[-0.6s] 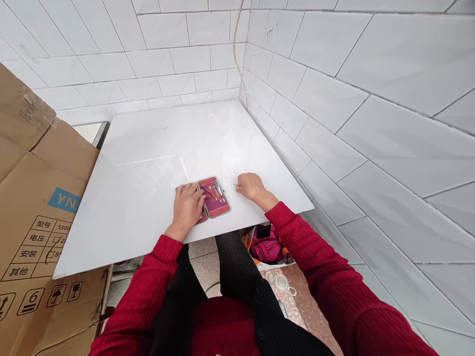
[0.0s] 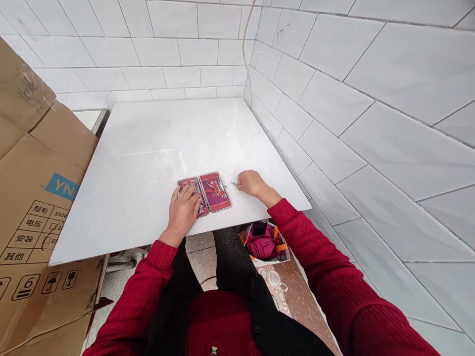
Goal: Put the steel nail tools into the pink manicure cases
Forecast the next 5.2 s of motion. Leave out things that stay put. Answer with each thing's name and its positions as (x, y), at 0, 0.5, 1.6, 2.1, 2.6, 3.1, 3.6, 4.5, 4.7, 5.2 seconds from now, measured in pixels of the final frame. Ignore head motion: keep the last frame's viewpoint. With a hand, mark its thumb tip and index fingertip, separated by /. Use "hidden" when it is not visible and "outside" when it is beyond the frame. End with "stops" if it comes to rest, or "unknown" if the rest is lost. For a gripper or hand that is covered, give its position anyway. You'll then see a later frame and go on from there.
small steel nail tool: (235, 184) (234, 184) (213, 173) (209, 176) (211, 177) (209, 178) (212, 184) stops
left hand: (198, 198)/(202, 198) (194, 202)/(199, 204) (209, 191)/(211, 186) (208, 192)/(211, 186) (208, 191)/(211, 186) (208, 192)/(212, 186) (189, 206)/(194, 200) (187, 220)/(189, 211) stops
right hand: (242, 186)/(239, 187) (241, 185)/(239, 188) (220, 174)/(217, 175) (214, 177)/(213, 176) (212, 174)/(213, 177) (211, 176)/(210, 180) (259, 194)/(254, 190) (253, 187)/(253, 187) (253, 187)/(250, 187) (247, 188)/(248, 188)

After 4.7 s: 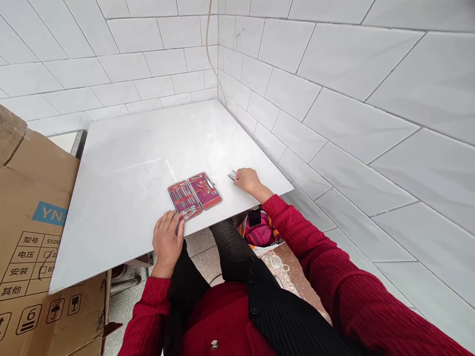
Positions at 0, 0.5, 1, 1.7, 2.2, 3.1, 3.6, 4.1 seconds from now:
steel nail clipper: (232, 177) (229, 180) (225, 183) (200, 192) stops
small steel scissors: (236, 173) (236, 173) (236, 173) (236, 173) (236, 173) (240, 177) (238, 182) (219, 198)
right hand: (239, 181)/(237, 181) (234, 183)/(235, 182) (228, 188)/(229, 187) (202, 198)/(205, 197) (198, 196)/(199, 195) (245, 179)/(247, 182) (243, 186)/(245, 187) (225, 203)/(225, 206)

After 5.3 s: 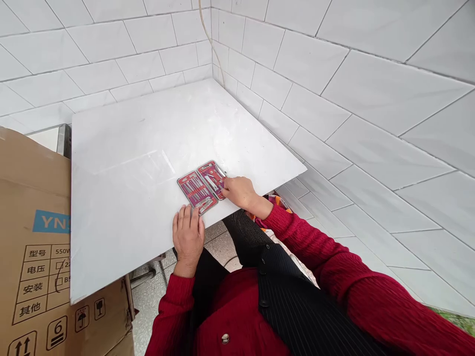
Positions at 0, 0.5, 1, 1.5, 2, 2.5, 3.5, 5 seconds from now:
large steel nail clipper: (206, 205) (206, 205) (206, 205) (206, 205) (206, 205) (206, 205) (206, 205) (218, 194)
left hand: (199, 219)/(198, 208) (199, 220)/(199, 209) (203, 217)/(198, 208) (196, 211)/(190, 202) (195, 211)/(186, 202) (193, 214)/(185, 203) (180, 184)/(182, 180) (203, 220)/(200, 213)
right hand: (224, 189)/(226, 190) (238, 195)/(230, 193) (237, 195)/(230, 192) (237, 197)/(229, 195) (255, 186)/(248, 184) (258, 186)/(250, 187) (235, 197)/(231, 198) (222, 195)/(224, 193)

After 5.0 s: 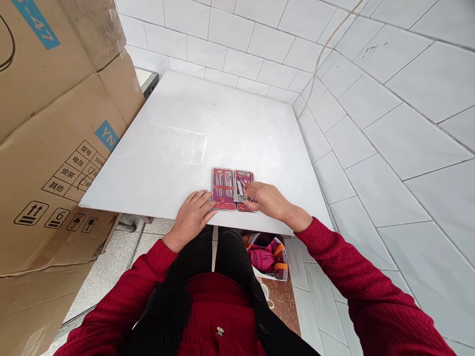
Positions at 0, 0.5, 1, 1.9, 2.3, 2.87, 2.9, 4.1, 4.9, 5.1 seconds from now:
large steel nail clipper: (242, 199) (190, 182) stops
bunch of thin steel nail tools: (218, 184) (218, 184) (218, 184) (218, 184) (218, 184) (218, 184) (218, 181) (219, 178) (197, 171) (196, 175)
right hand: (245, 202)/(248, 202) (192, 186)/(198, 183) (227, 178)/(217, 179) (218, 176)/(218, 181) (217, 174)/(218, 179) (221, 167)/(219, 169) (221, 166)/(220, 167) (213, 173)/(216, 175) (192, 171)/(195, 171) (195, 169)/(199, 170)

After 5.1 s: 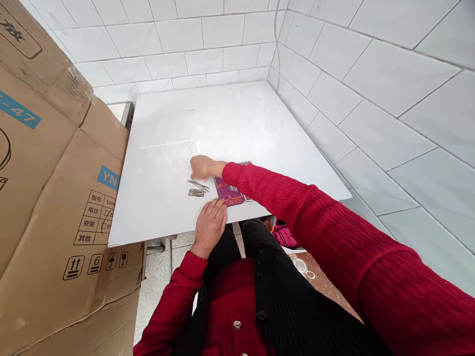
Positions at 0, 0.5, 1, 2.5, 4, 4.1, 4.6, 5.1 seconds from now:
thin steel nail tools: (224, 181) (223, 178) (221, 174) (195, 187) stops
thin steel nail pick: hidden hidden hidden (229, 179) (193, 186) stops
right hand: (195, 180)/(199, 180) (226, 178)/(224, 176) (218, 174)/(221, 179) (230, 177)/(229, 176) (197, 185)/(199, 188) (197, 184)/(198, 188) (234, 172)/(235, 175) (233, 182)/(232, 183)

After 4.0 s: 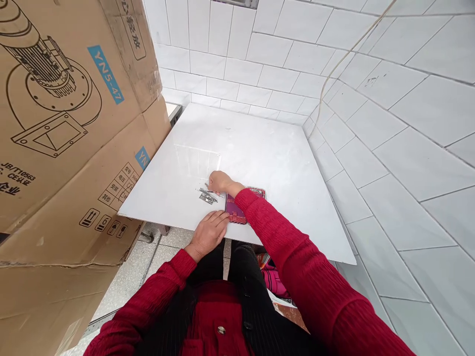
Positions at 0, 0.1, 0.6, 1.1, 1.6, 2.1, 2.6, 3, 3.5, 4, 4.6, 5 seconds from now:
thin steel nail pick: hidden hidden (244, 200) hidden hidden hidden (242, 192) (240, 185) (230, 175) (219, 188) stops
left hand: (225, 225)/(232, 220) (224, 225)/(232, 220) (224, 225)/(233, 219) (225, 224)/(232, 219) (224, 224)/(232, 218) (225, 224)/(232, 219) (224, 224)/(232, 219) (224, 225)/(233, 219) (224, 225)/(232, 219) (223, 223)/(233, 218) (226, 216)/(234, 213) (236, 181)/(237, 183)
right hand: (211, 190)/(212, 193) (212, 189)/(211, 193) (248, 192)/(247, 195) (244, 201)/(242, 201) (242, 193)/(243, 195) (241, 195)/(240, 199) (240, 189)/(242, 190) (241, 186)/(242, 189) (232, 182)/(232, 183) (220, 185)/(218, 188) (272, 189)/(270, 189) (260, 189)/(259, 188)

